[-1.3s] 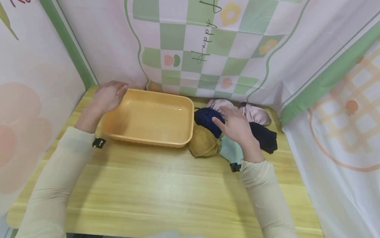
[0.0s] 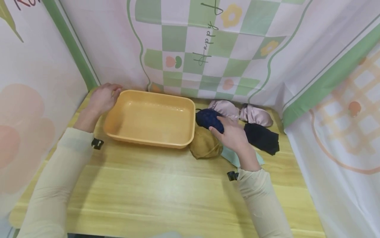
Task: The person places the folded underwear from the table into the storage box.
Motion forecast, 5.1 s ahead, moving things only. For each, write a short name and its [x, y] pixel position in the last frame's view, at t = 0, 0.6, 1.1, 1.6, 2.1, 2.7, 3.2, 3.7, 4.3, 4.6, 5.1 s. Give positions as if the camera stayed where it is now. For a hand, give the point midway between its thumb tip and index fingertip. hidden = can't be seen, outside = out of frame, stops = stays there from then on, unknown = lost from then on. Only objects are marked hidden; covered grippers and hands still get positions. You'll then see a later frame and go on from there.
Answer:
left hand: [129, 88] [127, 88] [126, 88] [123, 89] [122, 91] [121, 93] [121, 95] [122, 96] stops
right hand: [222, 121] [222, 125] [221, 127] [220, 130] [219, 131] [218, 133] [217, 135] [216, 136] [214, 137] stops

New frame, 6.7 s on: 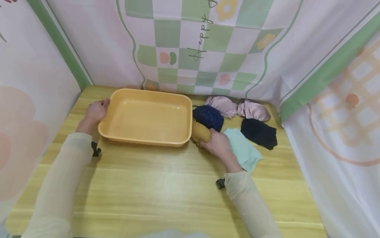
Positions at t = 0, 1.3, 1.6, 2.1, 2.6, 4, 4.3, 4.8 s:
mustard yellow folded bra: [201, 133] [209, 121] [207, 119] [199, 117] [193, 115] [165, 120] [160, 129] [161, 130]
right hand: [212, 138] [220, 128] [216, 126] [209, 124] [202, 122] [179, 125] [175, 130] [177, 126]

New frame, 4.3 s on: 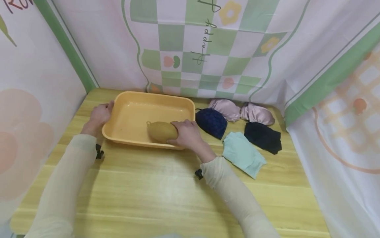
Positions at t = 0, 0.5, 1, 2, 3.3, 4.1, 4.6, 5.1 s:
right hand: [177, 133] [180, 129] [187, 125] [204, 126] [218, 128] [227, 130] [232, 133] [236, 134]

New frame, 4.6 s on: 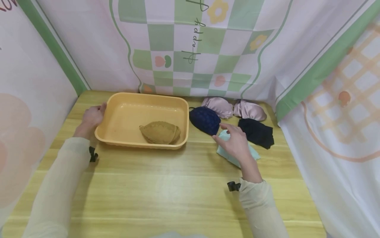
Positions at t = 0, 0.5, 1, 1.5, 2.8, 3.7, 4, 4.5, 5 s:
mint green folded underwear: [237, 149] [237, 149] [237, 149] [237, 149] [237, 149] [237, 149] [233, 145] [232, 144] [230, 144]
right hand: [224, 130] [229, 131] [233, 133] [236, 135] [243, 143] [241, 148] [241, 146] [241, 143] [241, 140]

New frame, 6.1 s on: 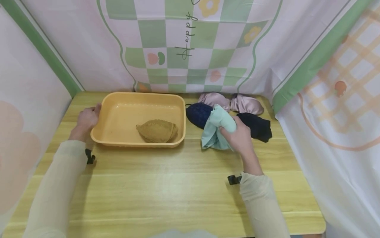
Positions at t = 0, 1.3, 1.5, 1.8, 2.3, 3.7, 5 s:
mint green folded underwear: [218, 127] [206, 105] [205, 101] [202, 94] [189, 87] [163, 99] [158, 111]
right hand: [232, 122] [222, 100] [221, 96] [217, 89] [204, 82] [175, 94] [174, 107]

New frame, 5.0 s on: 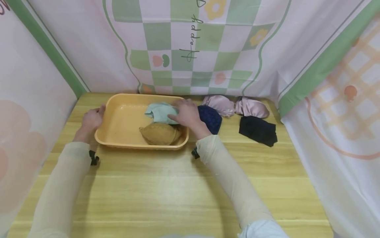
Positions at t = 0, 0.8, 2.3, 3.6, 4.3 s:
right hand: [178, 109] [182, 105] [197, 103] [210, 107] [213, 113]

